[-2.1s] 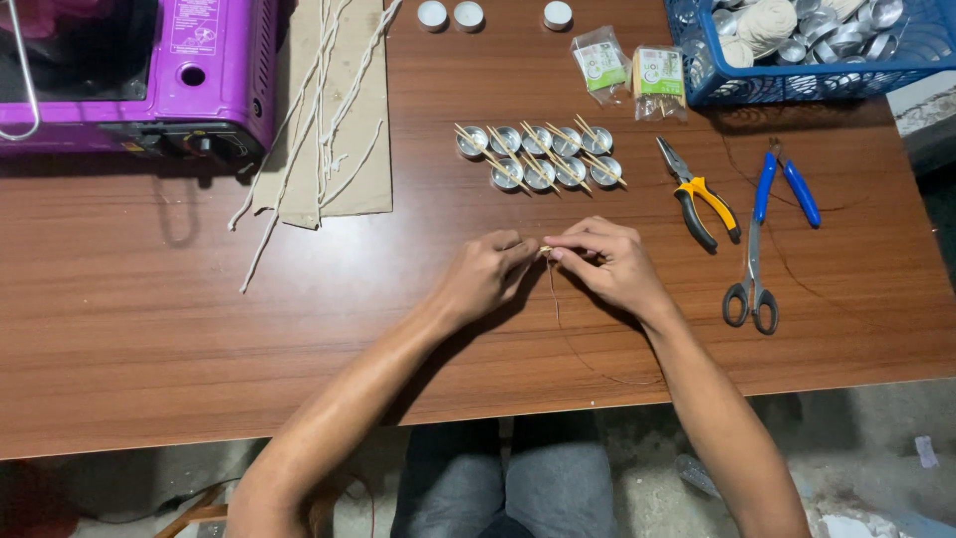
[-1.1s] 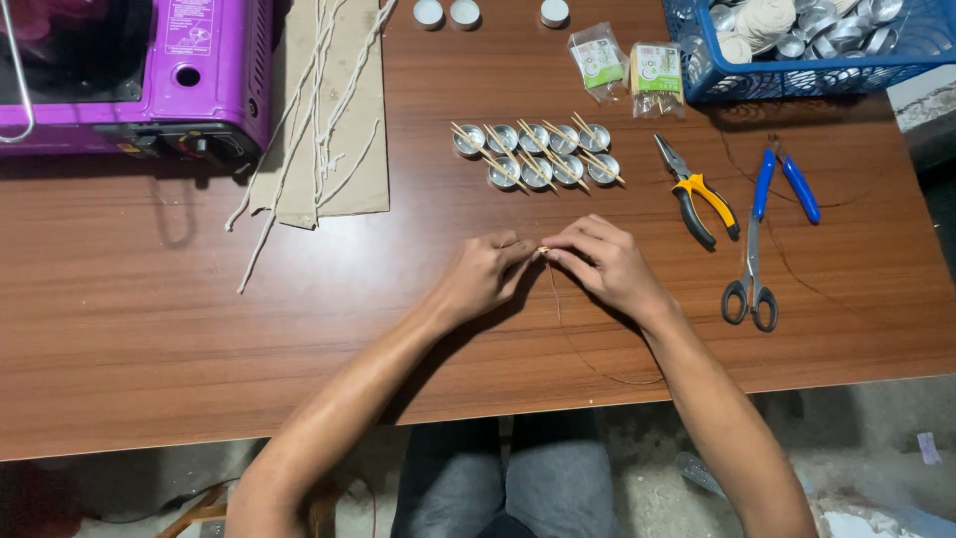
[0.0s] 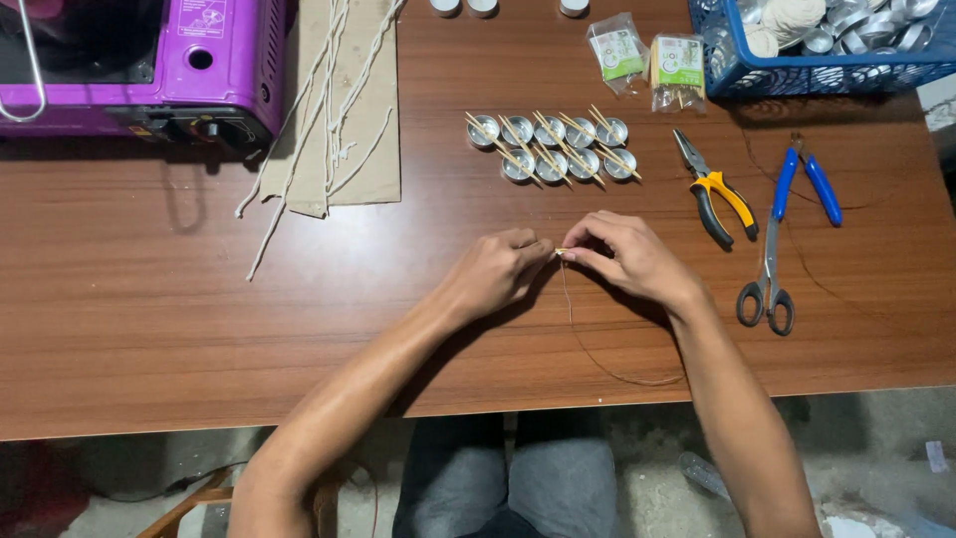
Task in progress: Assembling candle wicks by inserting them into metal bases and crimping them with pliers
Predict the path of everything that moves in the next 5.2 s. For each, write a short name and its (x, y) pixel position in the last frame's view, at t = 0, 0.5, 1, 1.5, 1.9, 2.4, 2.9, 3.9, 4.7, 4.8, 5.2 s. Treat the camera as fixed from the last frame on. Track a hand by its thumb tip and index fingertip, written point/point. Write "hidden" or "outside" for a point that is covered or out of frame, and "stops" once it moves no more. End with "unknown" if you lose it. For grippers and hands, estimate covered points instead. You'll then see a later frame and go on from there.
toothpick pair with wick: (559, 253) (557, 251) (555, 243) (555, 249) (557, 250) (556, 252) (557, 253) (556, 250) (556, 251) (556, 254) (563, 272)
thin copper wire: (587, 353) (561, 316) (625, 357) (672, 336) (681, 331) (674, 344) (679, 346) (675, 348) (678, 349) (678, 347) (671, 319)
left hand: (543, 261)/(545, 264) (543, 261)/(550, 263) (551, 247)/(552, 257) (546, 250)/(552, 265) (547, 253)/(553, 271) (550, 253)/(558, 270) (547, 253)/(558, 263) (547, 251)/(560, 255) (545, 252)/(560, 258) (544, 254)/(558, 262) (547, 273)/(555, 287)

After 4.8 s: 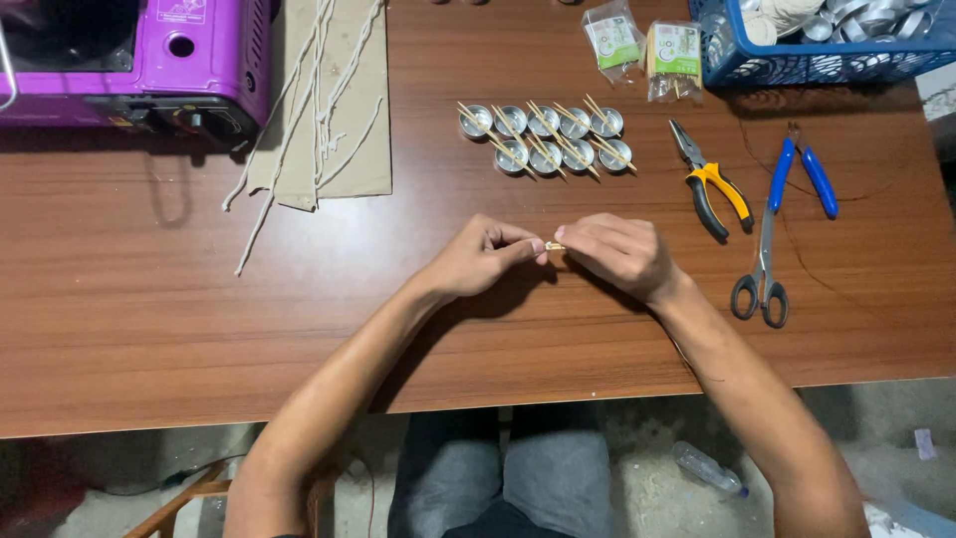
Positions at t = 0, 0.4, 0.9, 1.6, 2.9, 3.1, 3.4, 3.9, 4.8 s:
toothpick pair with wick: (551, 247) (558, 265) (556, 262) (551, 244) (553, 230) stops
blue-handled wire cutters: (798, 166) (798, 166) (798, 166) (798, 166) (800, 169) (795, 152) (844, 139) (620, 247) (607, 250)
thin copper wire: (674, 341) (667, 312) (667, 312) (645, 335) (600, 254) (599, 254) (599, 256) (582, 255) (570, 251)
left hand: (539, 246)/(553, 254) (542, 266)/(550, 280) (541, 264)/(547, 281) (540, 243)/(547, 255) (540, 235)/(550, 235) (539, 232)/(548, 232) (541, 230)/(551, 245) (541, 238)/(551, 234) (542, 242)/(553, 235)
right hand: (563, 251)/(555, 242) (568, 262)/(563, 255) (568, 254)/(567, 253) (567, 259)/(574, 264) (802, 188)/(835, 187) (769, 176)/(801, 175) (830, 155)/(841, 154) (605, 255)/(635, 253) (594, 255)/(623, 257)

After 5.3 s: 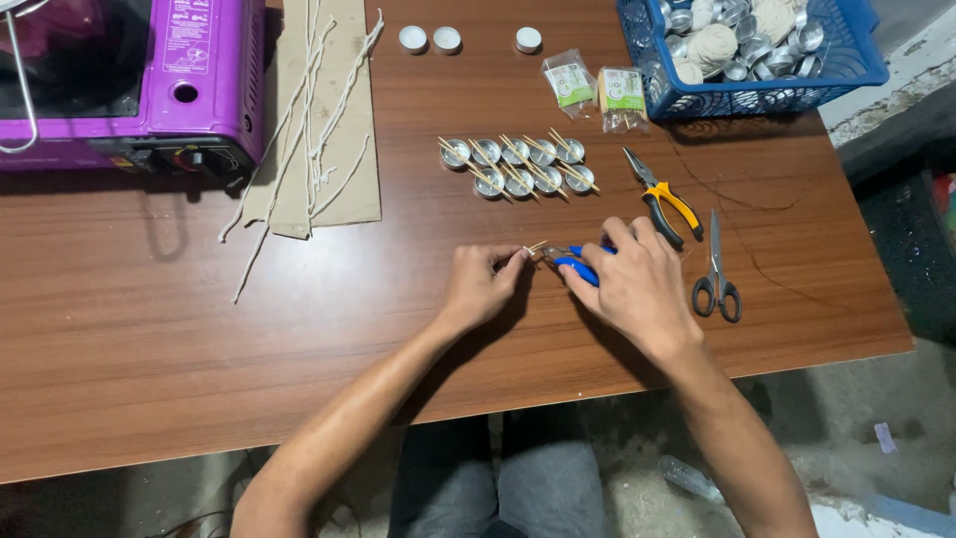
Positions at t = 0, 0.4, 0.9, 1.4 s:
blue-handled wire cutters: (578, 260) (573, 264) (568, 264) (666, 213)
thin copper wire: (548, 265) (679, 264) (670, 278) (670, 278)
left hand: (524, 256)/(534, 252) (526, 257)/(535, 255) (524, 250)/(530, 254) (517, 238)/(527, 241)
right hand: (566, 267)/(594, 268) (564, 271)/(586, 274) (559, 272)/(583, 283) (654, 216)/(664, 232)

